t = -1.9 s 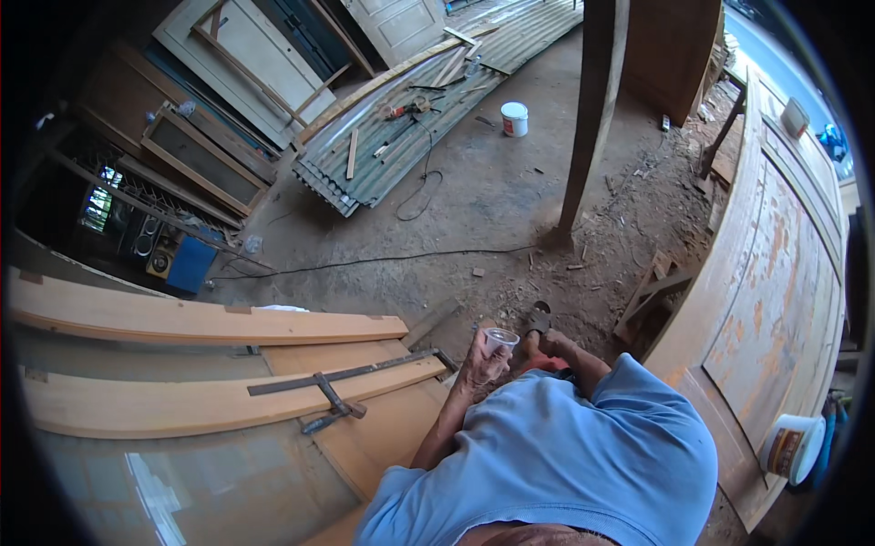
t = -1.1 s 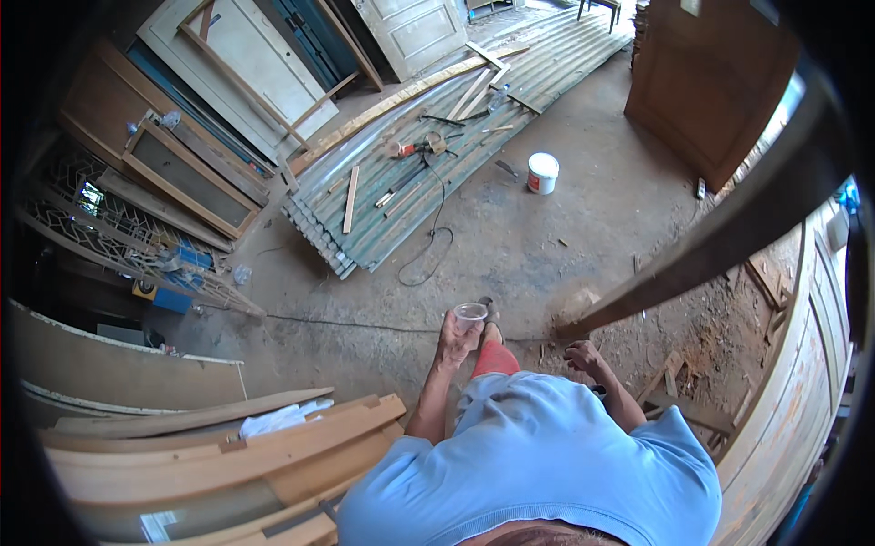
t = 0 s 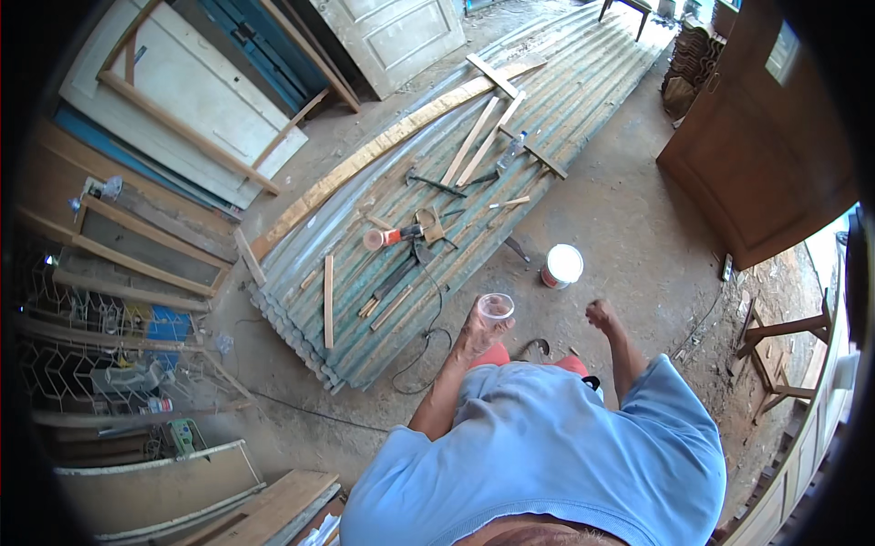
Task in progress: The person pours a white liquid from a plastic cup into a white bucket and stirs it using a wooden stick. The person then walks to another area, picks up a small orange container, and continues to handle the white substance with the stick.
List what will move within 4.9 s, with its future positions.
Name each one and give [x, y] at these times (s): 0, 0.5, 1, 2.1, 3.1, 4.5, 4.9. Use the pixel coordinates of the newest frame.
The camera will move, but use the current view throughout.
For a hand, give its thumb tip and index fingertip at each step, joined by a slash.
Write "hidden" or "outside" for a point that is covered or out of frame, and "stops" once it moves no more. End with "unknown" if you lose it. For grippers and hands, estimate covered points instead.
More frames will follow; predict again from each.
clear plastic cup: [495, 310] [536, 228] [514, 206] [516, 210] [543, 255] [549, 240] [563, 239]
flat wooden stirring stick: [510, 202] [510, 202] [510, 202] [512, 194] [577, 247] [569, 239] [621, 260]
round white bucket lid: [565, 262] [565, 262] [565, 262] [565, 262] [565, 262] [564, 263] [595, 257]
left hand: [512, 324]/[501, 304] [547, 235]/[542, 227] [526, 209]/[518, 207] [529, 215]/[517, 205] [554, 255]/[548, 255] [558, 244]/[553, 238] [572, 251]/[568, 229]
right hand: [587, 308]/[587, 315] [555, 326]/[558, 330] [539, 316]/[544, 326] [528, 206]/[530, 205] [576, 258]/[575, 263] [569, 254]/[568, 254] [609, 263]/[609, 267]

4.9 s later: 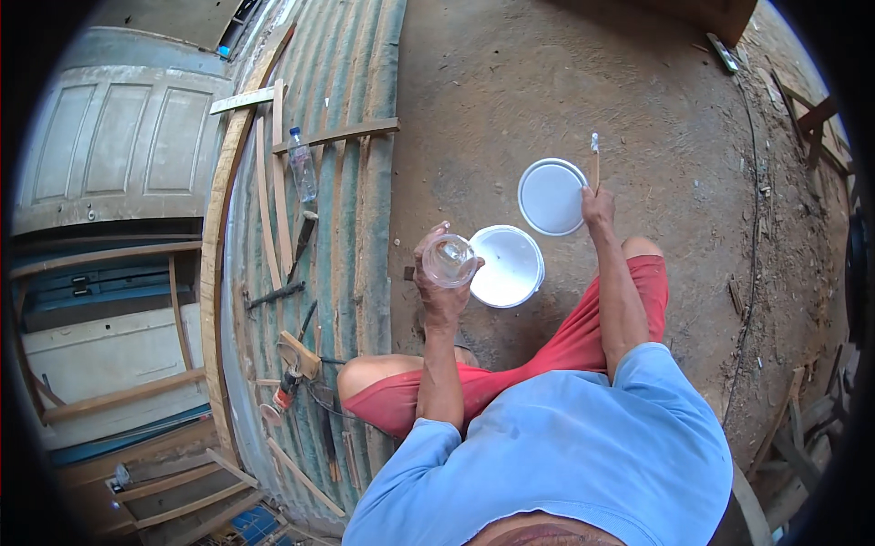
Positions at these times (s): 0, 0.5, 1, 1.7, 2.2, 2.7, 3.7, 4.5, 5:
clear plastic cup: [448, 261] [438, 283] [397, 272] [409, 272] [406, 266] [429, 255] [476, 255] [569, 164] [606, 191]
flat wooden stirring stick: [597, 165] [549, 170] [485, 255] [474, 282] [485, 289] [475, 291] [427, 304] [599, 189] [596, 220]
left hand: [487, 262]/[442, 235] [468, 278]/[424, 257] [420, 281]/[390, 262] [432, 280]/[392, 260] [412, 277]/[398, 251] [446, 263]/[412, 243] [491, 272]/[462, 244] [559, 181]/[563, 146] [595, 205]/[606, 175]
right hand: [582, 186]/[587, 191] [566, 192]/[572, 184] [534, 245]/[534, 234] [512, 276]/[515, 278] [534, 278]/[530, 272] [569, 270]/[563, 257] [537, 249]/[527, 245] [606, 205]/[604, 196] [621, 241]/[622, 227]

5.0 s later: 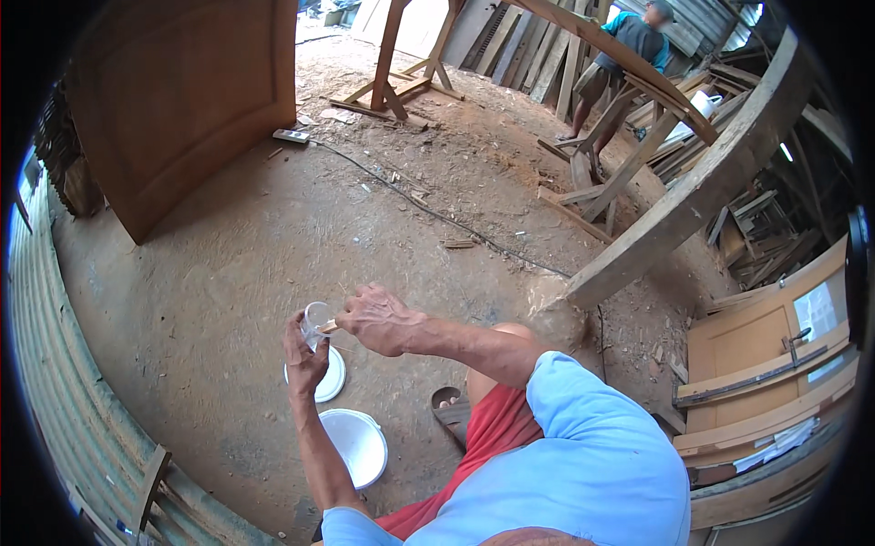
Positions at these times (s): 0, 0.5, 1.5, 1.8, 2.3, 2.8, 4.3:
clear plastic cup: [317, 322] [321, 316] [343, 308] [350, 303] [343, 307] [319, 335] [303, 345]
flat wooden stirring stick: [328, 326] [330, 321] [354, 314] [361, 309] [354, 315] [331, 341] [336, 330]
left hand: [324, 339]/[305, 313] [325, 331]/[307, 303] [344, 323]/[330, 297] [350, 319]/[338, 292] [343, 323]/[331, 300] [326, 347]/[310, 324] [306, 352]/[291, 335]
right hand: [364, 330]/[353, 323] [363, 326]/[353, 322] [389, 320]/[384, 319] [399, 316]/[391, 314] [391, 319]/[384, 319] [361, 337]/[357, 337] [363, 314]/[356, 319]

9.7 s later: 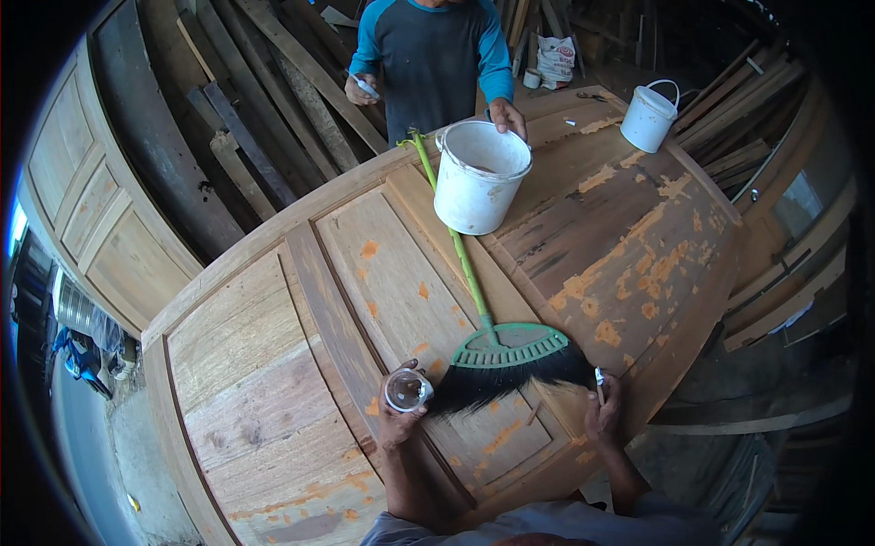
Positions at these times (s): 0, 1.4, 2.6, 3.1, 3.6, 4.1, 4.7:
clear plastic cup: [406, 392] [400, 381] [517, 450] stops
flat wooden stirring stick: [600, 388] [592, 379] [584, 369] stops
left hand: [429, 409]/[407, 369] [413, 397]/[397, 357] [510, 469]/[526, 431] [511, 466]/[528, 429] [514, 468]/[533, 431] unknown

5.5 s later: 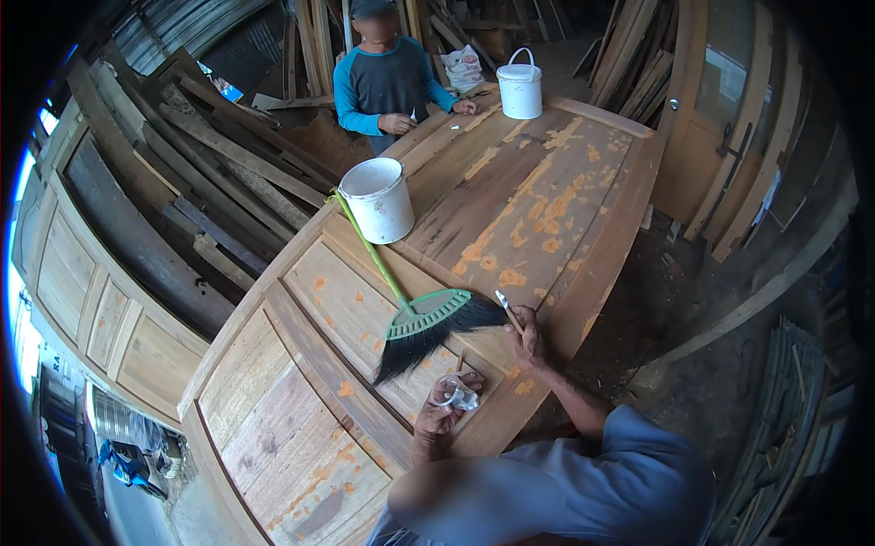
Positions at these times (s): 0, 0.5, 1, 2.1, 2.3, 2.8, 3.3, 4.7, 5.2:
clear plastic cup: [455, 394] [520, 393] [620, 363] [610, 344] [608, 341] [613, 356] [625, 386] [625, 380] [596, 371]
flat wooden stirring stick: [510, 313] [602, 314] [648, 376] [659, 397] [659, 397] [650, 400] [638, 392] [632, 375] [644, 397]
left hand: [451, 407]/[462, 376] [524, 417]/[531, 376] [624, 384]/[624, 349] [622, 365]/[610, 326] [619, 355]/[606, 318] [612, 364]/[610, 336] [629, 404]/[629, 375] [630, 401]/[631, 371] [603, 388]/[603, 360]
right hand: [506, 323]/[514, 307] [587, 337]/[585, 327] [642, 397]/[642, 394] [644, 421]/[644, 418] [645, 423]/[645, 418] [637, 428]/[638, 424] [628, 418]/[629, 420] [630, 399]/[631, 404] [623, 415]/[623, 418]

